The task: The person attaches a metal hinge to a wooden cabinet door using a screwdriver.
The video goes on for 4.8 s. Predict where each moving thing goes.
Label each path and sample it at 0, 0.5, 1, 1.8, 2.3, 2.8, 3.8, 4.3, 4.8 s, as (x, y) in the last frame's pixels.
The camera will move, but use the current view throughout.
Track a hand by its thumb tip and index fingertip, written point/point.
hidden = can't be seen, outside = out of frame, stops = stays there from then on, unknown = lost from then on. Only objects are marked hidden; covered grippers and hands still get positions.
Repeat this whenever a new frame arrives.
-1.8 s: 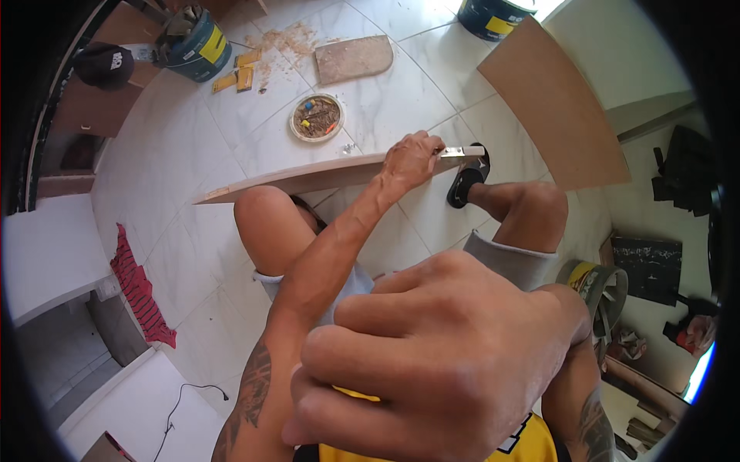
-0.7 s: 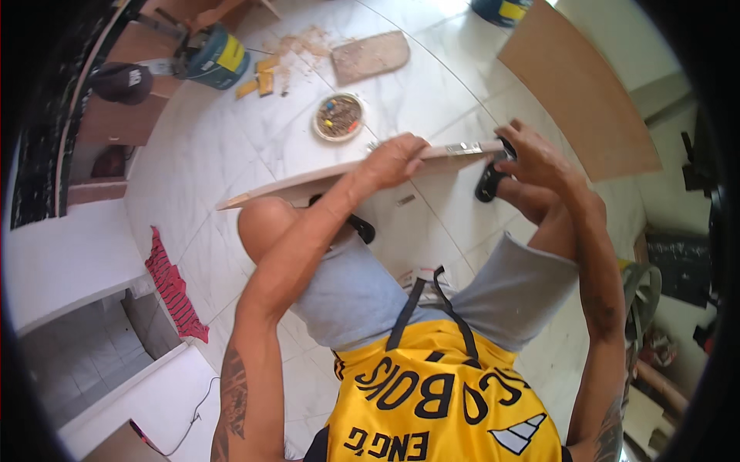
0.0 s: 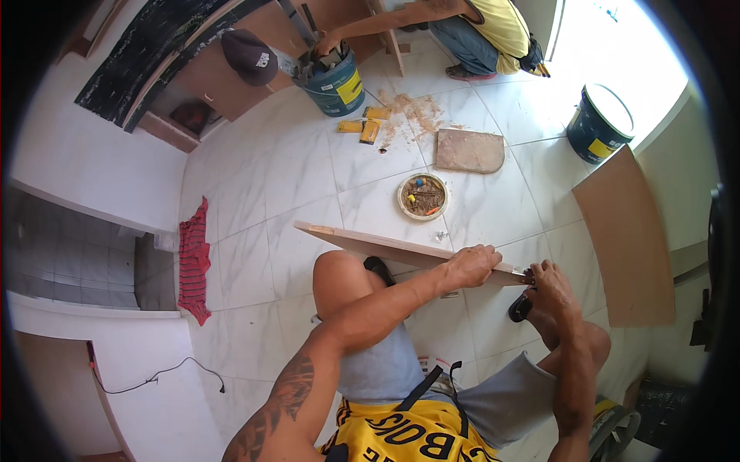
wooden cabinet door with metal hinge: (414, 255) (411, 253) (413, 252) (412, 254) (415, 262) (410, 264) (400, 257) (398, 254) (397, 195)
left hand: (487, 272)/(492, 263) (489, 272)/(493, 263) (489, 272)/(493, 263) (494, 253)/(494, 236) (444, 199)/(444, 188) (435, 202)/(433, 195) (430, 269)/(431, 256) (119, 42)/(140, 29) unknown
right hand: (528, 294)/(534, 275) (527, 292)/(533, 272) (528, 289)/(534, 271) (531, 292)/(535, 279) (529, 299)/(534, 284) (523, 297)/(533, 282) (456, 275)/(464, 260) (440, 264)/(443, 258) (466, 209)/(475, 199)

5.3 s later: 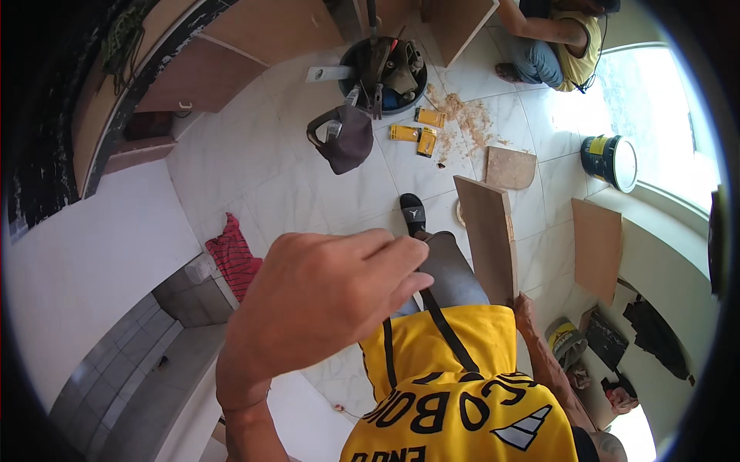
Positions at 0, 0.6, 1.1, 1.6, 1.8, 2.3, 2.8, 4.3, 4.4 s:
wooden cabinet door with metal hinge: (490, 245) (442, 252) (421, 266) (427, 259) (427, 256) (430, 253) (428, 247) (428, 254) (428, 255)
left hand: (410, 286)/(405, 258) (369, 79)/(379, 79) (344, 83)/(357, 82) (354, 81)/(366, 82) (351, 81)/(363, 82) (364, 58)/(368, 50) (377, 70)/(379, 64) (371, 46)/(366, 44) (371, 43)/(366, 40)
right hand: (507, 297)/(514, 299) (408, 325)/(411, 322) (372, 321)/(373, 327) (381, 318)/(381, 323) (384, 315)/(384, 320) (394, 312)/(396, 316) (391, 304)/(394, 308) stops

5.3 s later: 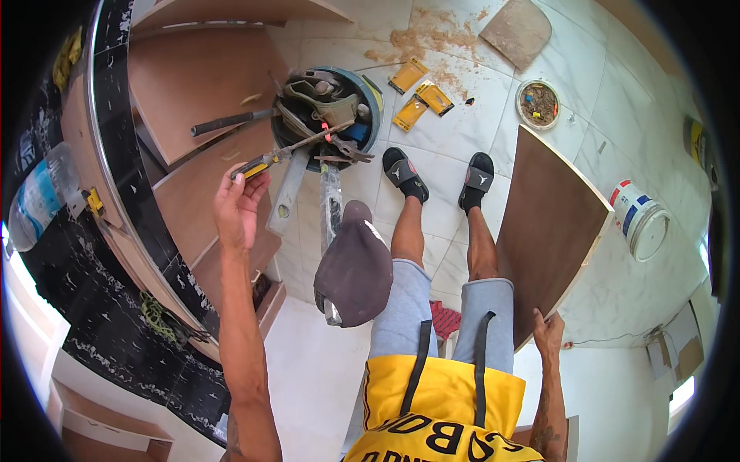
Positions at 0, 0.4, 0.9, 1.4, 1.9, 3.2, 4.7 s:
wooden cabinet door with metal hinge: (548, 231) (545, 239) (546, 261) (644, 263) (670, 173) (644, 139) (679, 182)
yellow and black screwdriver: (277, 155) (300, 154) (361, 166) (542, 176) (545, 205) (648, 148) (692, 164)
left hand: (238, 176)/(246, 164) (251, 175)/(256, 151) (277, 194)/(277, 144) (516, 173)/(510, 116) (529, 206)/(512, 174) (651, 167)/(637, 149) (696, 170)/(698, 163)
right hand: (538, 311)/(540, 306) (538, 316)/(541, 307) (550, 330)/(555, 324) (651, 313)/(655, 306) (685, 194)/(684, 187) (658, 145)/(655, 141) (687, 172)/(687, 153)

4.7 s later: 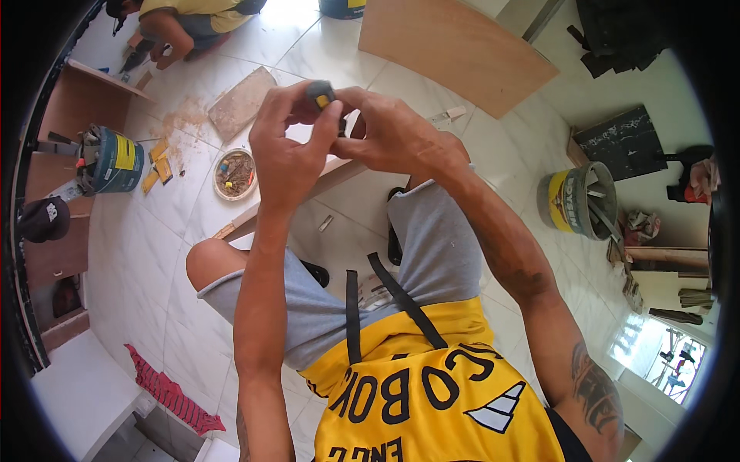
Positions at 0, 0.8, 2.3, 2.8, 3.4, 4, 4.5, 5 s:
wooden cabinet door with metal hinge: (330, 176) (320, 178) (292, 209) (293, 208) (291, 210) stops
yellow and black screwdriver: (326, 106) (486, 99) (451, 161) (441, 141) (436, 135) (443, 143) (440, 150) (423, 167)
left hand: (333, 105)/(317, 84) (391, 146)/(386, 128) (345, 181)/(342, 166) (382, 164)/(383, 149) (383, 163)/(385, 149) stops
right hand: (333, 139)/(333, 106) (495, 80)/(488, 88) (469, 166)/(470, 157) (457, 137)/(459, 131) (451, 131)/(452, 119) (468, 143)/(456, 130) (463, 154)/(452, 140) (436, 181)/(440, 164)

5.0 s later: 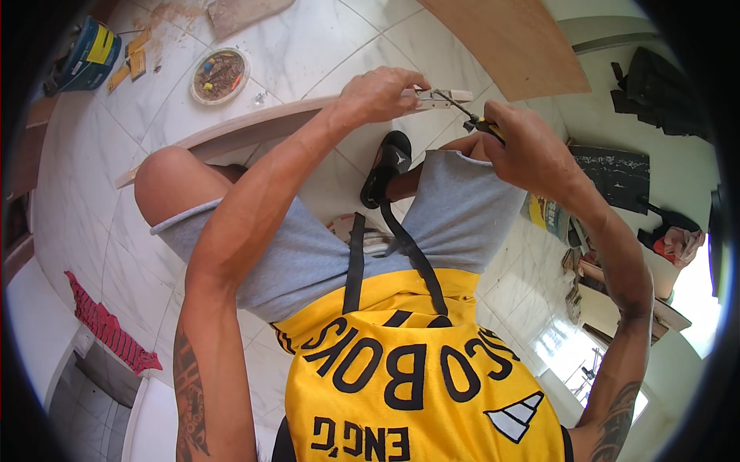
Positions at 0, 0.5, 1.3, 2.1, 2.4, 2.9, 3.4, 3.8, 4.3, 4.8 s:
wooden cabinet door with metal hinge: (277, 121) (277, 121) (280, 122) (281, 121) (282, 123) (270, 125) (274, 124) (276, 138) (290, 126) (344, 49)
yellow and black screwdriver: (473, 120) (507, 100) (493, 93) (491, 77) (492, 102) (441, 73) (249, 5) (196, 16) (98, 61) (112, 428)
left hand: (418, 99)/(422, 86) (416, 100)/(420, 85) (416, 97)/(420, 85) (419, 96)/(424, 86) (419, 97)/(423, 85) (390, 27)/(403, 37) outside (162, 9)/(173, 5) unknown
right hand: (483, 139)/(492, 125) (516, 112)/(517, 103) (509, 102)/(501, 90) (507, 82)/(494, 71) (507, 106)/(502, 103) (446, 92)/(439, 82) (327, 106)/(336, 63) (305, 137)/(303, 121) (325, 125)/(329, 119) (458, 72)/(469, 66)

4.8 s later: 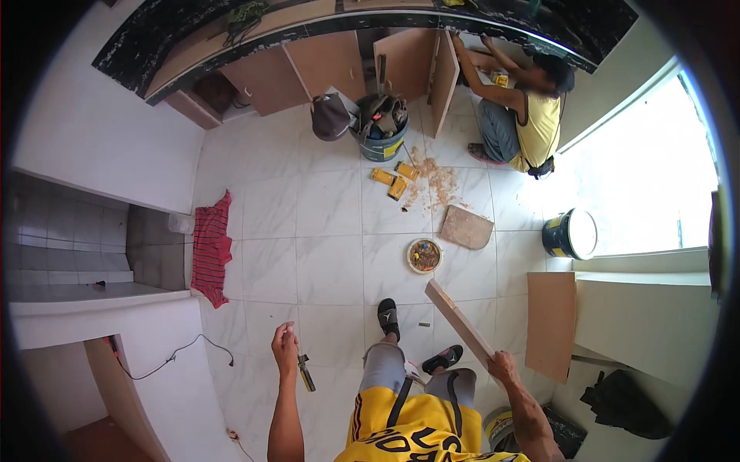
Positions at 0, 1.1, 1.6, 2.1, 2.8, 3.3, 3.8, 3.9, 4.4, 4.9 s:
wooden cabinet door with metal hinge: (468, 333) (431, 219) (439, 177) (445, 199) (432, 265) (404, 293) (384, 271) (385, 272) (382, 273) (393, 282)
yellow and black screwdriver: (302, 362) (254, 302) (262, 121) (316, 81) (352, 104) hidden hidden hidden hidden hidden
left hand: (289, 328)/(292, 324) (266, 281)/(269, 292) (273, 103)/(281, 109) (324, 67)/(328, 74) (359, 105)/(359, 107) (367, 111)/(367, 112) stops
right hand: (486, 360)/(492, 359) (441, 255)/(452, 263) (426, 182)/(439, 192) (423, 211)/(432, 226) (388, 299)/(388, 310) (356, 302)/(355, 315) (341, 269)/(335, 287) (341, 269)/(335, 287) (347, 266)/(344, 282) (344, 279)/(340, 294)

